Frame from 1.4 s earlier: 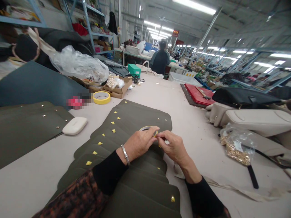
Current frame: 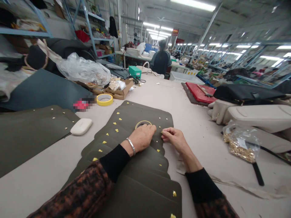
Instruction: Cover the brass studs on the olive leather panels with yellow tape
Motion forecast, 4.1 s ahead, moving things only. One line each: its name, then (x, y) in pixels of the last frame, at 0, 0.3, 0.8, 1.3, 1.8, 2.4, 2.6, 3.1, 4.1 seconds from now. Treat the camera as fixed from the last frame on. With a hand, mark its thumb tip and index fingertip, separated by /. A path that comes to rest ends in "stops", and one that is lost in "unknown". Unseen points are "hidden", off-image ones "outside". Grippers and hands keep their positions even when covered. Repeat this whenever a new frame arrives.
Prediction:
right hand: (162, 132)/(162, 134) (159, 141)/(158, 143) (157, 142)/(154, 141) (160, 142)/(156, 144) (159, 142)/(157, 144) (159, 142)/(157, 142) (159, 143)/(158, 145) (161, 142)/(160, 145) (158, 143)/(156, 145)

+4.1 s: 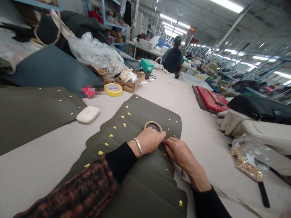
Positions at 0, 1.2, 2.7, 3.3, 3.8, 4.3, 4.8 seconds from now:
left hand: (158, 139)/(160, 139) (166, 138)/(171, 130) (160, 137)/(161, 139) (160, 133)/(160, 135) (164, 132)/(169, 122) (163, 132)/(166, 127) (165, 131)/(164, 133)
right hand: (166, 145)/(162, 147) (173, 138)/(169, 139) (171, 128)/(174, 123) (169, 129)/(167, 130) (170, 131)/(166, 127) (168, 132)/(165, 133) (171, 127)/(169, 128)

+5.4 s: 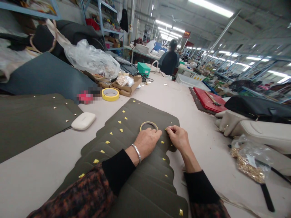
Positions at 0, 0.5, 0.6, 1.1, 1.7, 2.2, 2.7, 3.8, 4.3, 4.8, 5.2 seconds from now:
thin, nearly used-up roll of yellow tape: (149, 128) (149, 127) (149, 127) (151, 128) (154, 133) (154, 133) (153, 127) (155, 123) (153, 124) (151, 130) (150, 131)
left hand: (158, 136)/(157, 138) (157, 136)/(157, 137) (157, 136)/(157, 137) (160, 134)/(161, 134) (165, 141)/(167, 129) (163, 137)/(162, 139) (161, 137)/(162, 135) (161, 132)/(164, 128) (159, 136)/(163, 131) (156, 143)/(160, 139) (157, 144)/(161, 139)
right hand: (168, 129)/(167, 131) (172, 130)/(170, 130) (169, 131)/(166, 131) (167, 129)/(166, 129) (168, 140)/(164, 139) (168, 139)/(166, 140) (170, 135)/(169, 135) (172, 137)/(169, 134) (171, 136)/(171, 137) (164, 146)/(163, 149) (165, 144)/(165, 137)

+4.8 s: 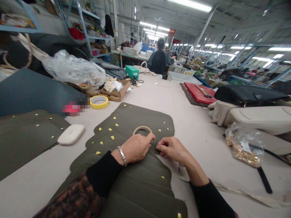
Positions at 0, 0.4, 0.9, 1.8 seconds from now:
left hand: (149, 146)/(153, 140) (150, 146)/(154, 140) (151, 141)/(153, 139) (150, 134)/(154, 130)
right hand: (158, 147)/(158, 150) (159, 145)/(159, 137) (158, 146)/(157, 149) (156, 151)/(153, 152)

